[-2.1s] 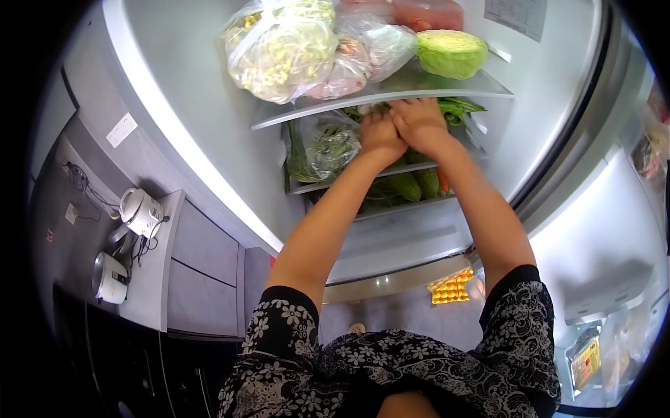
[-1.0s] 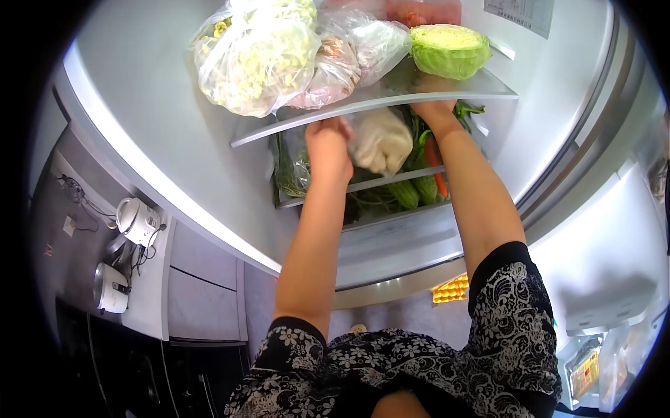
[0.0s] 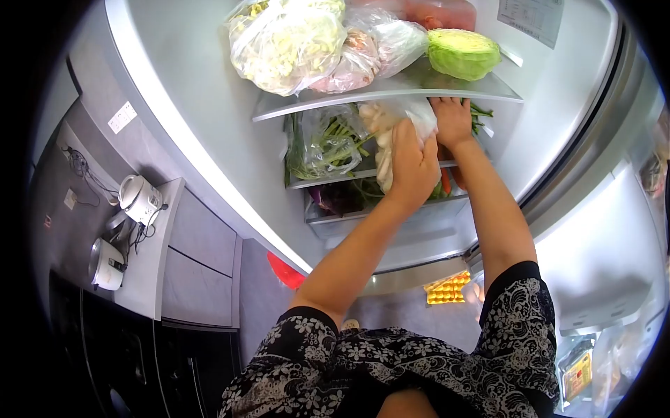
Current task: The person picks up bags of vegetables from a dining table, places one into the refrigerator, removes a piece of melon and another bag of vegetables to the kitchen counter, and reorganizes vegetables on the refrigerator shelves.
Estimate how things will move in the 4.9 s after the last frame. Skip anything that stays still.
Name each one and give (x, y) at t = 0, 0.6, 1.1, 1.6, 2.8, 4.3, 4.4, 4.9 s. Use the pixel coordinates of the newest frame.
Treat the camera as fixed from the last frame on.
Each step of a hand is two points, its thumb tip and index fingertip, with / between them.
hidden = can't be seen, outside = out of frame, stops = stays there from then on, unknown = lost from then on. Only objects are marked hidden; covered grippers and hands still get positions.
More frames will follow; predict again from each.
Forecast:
clear plastic bag of garlic: (396, 136) (392, 174) (377, 230) (347, 295) outside hidden hidden hidden
left hand: (428, 135)/(427, 126) (347, 133)/(372, 132) (295, 207)/(318, 183) (279, 296)/(287, 267) outside unknown
right hand: (424, 112)/(433, 92) (424, 104)/(437, 83) (451, 134)/(456, 115) (390, 241)/(376, 231) outside unknown

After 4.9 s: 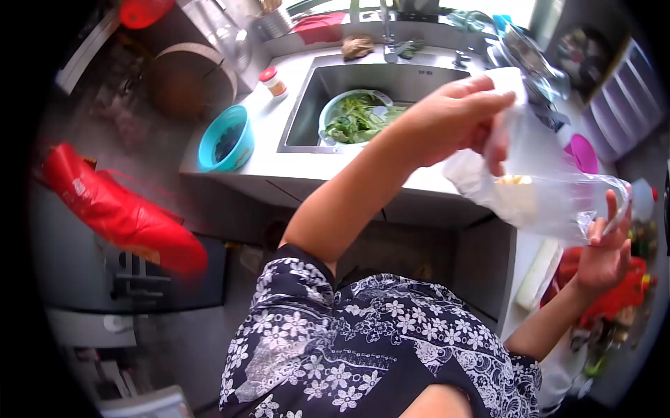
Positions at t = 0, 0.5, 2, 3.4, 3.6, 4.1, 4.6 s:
clear plastic bag of garlic: (534, 188) (451, 137) (449, 156) (450, 155) (457, 157) (467, 149) (467, 156)
left hand: (509, 92)/(507, 109) (398, 128)/(410, 109) (401, 146)/(409, 125) (397, 149)/(400, 119) (418, 153)/(400, 116) (415, 142)/(421, 138) (431, 137)/(439, 137)
right hand: (631, 245)/(624, 189) (564, 163)/(574, 150) (492, 152)/(486, 134) (483, 152)/(483, 136) (495, 163)/(494, 148) (512, 147)/(540, 130) (511, 162)/(506, 161)

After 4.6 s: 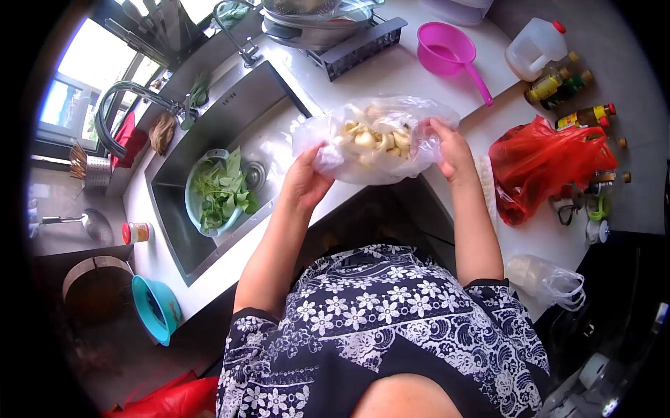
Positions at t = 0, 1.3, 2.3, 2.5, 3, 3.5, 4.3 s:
clear plastic bag of garlic: (375, 141) (377, 126) (381, 133) (383, 131) (404, 109) (402, 113) (424, 109)
left hand: (319, 143)/(329, 135) (319, 120)/(327, 109) (329, 171)/(325, 152) (319, 150)/(322, 141) (338, 120)/(347, 116) (336, 131)/(347, 126) (342, 137)/(349, 131)
right hand: (432, 120)/(424, 121) (427, 145)/(420, 141) (416, 162)/(406, 160) (417, 158)/(406, 157) (445, 136)/(435, 128) (421, 153)/(414, 145) (420, 161)/(414, 148)

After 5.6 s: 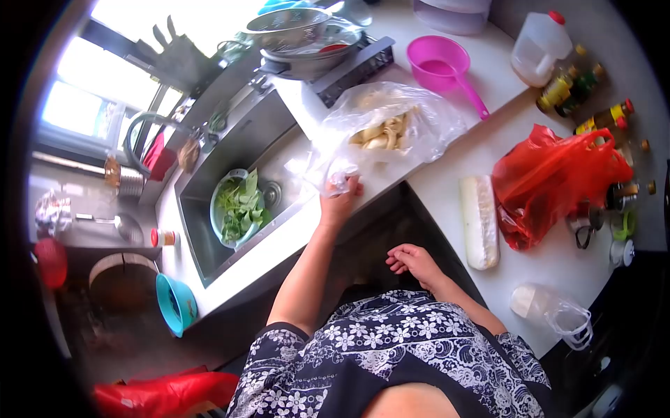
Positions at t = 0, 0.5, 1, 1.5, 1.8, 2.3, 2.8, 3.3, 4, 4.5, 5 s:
clear plastic bag of garlic: (382, 131) (401, 137) (401, 137) hidden hidden hidden hidden hidden hidden hidden hidden
left hand: (356, 177)/(356, 181) (387, 250)/(386, 247) (380, 307)/(380, 303) (422, 325)/(422, 322) (419, 346)/(420, 341) (413, 412)/(415, 406) outside outside outside outside outside
right hand: (396, 253)/(389, 255) (399, 249)/(395, 252) (382, 262)/(382, 261) (367, 272)/(368, 269) (345, 305)/(348, 297) (356, 296)/(354, 288) (325, 398)/(326, 395) outside unknown

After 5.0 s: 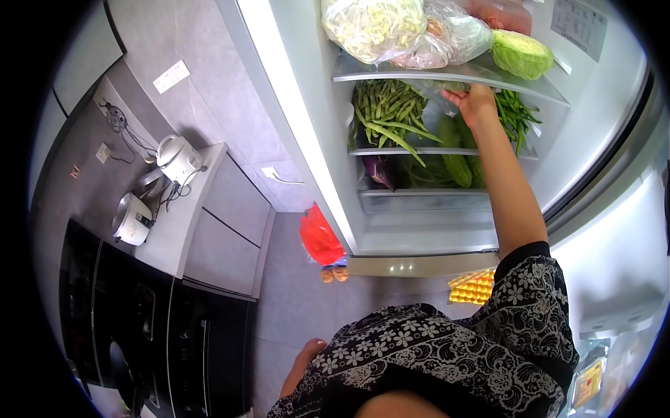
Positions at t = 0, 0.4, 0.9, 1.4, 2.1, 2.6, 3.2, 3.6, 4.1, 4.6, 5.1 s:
clear plastic bag of green vegetables: (450, 90) (406, 97) (462, 93) (461, 103) (455, 111) (460, 113) (431, 102) stops
handful of long green beans: (398, 135) (398, 135) (398, 135) (398, 135) (398, 135) (398, 135) (398, 135) (398, 135) (398, 135) (394, 134) (385, 127)
right hand: (468, 71)/(459, 67) (409, 97)/(410, 96) (471, 92)/(471, 90) (469, 111)/(486, 88) (451, 98)/(450, 87) (442, 105)/(436, 96) (416, 79)/(417, 68) (398, 81)/(403, 67) (414, 63)/(411, 65) (389, 127)/(399, 111) (399, 138)/(398, 120)

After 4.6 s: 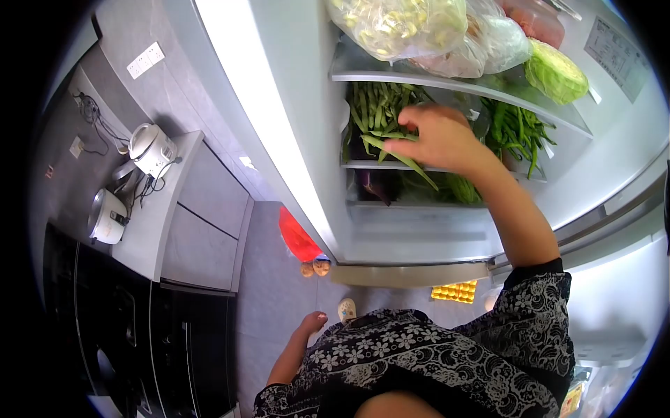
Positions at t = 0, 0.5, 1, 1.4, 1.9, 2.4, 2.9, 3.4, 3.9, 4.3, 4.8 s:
handful of long green beans: (402, 149) (393, 141) (408, 106) (405, 122) stops
left hand: (326, 317)/(325, 315) (318, 338)/(316, 338) (324, 335)/(321, 337) (322, 336)/(319, 336) (321, 334)/(319, 335) (318, 337)/(317, 339) (320, 332)/(316, 335) (312, 343)/(311, 346) (320, 329)/(319, 331) (316, 342)/(313, 344) (322, 331)/(319, 334)
right hand: (397, 142)/(409, 121) (407, 155)/(407, 133) (401, 62)/(397, 65) (429, 77)/(430, 89) (440, 94)/(445, 91) (423, 90)/(427, 91) (421, 74)/(423, 72) (423, 59)/(430, 58) (395, 56)/(391, 57) (383, 70)/(393, 70) (423, 92)/(427, 95)

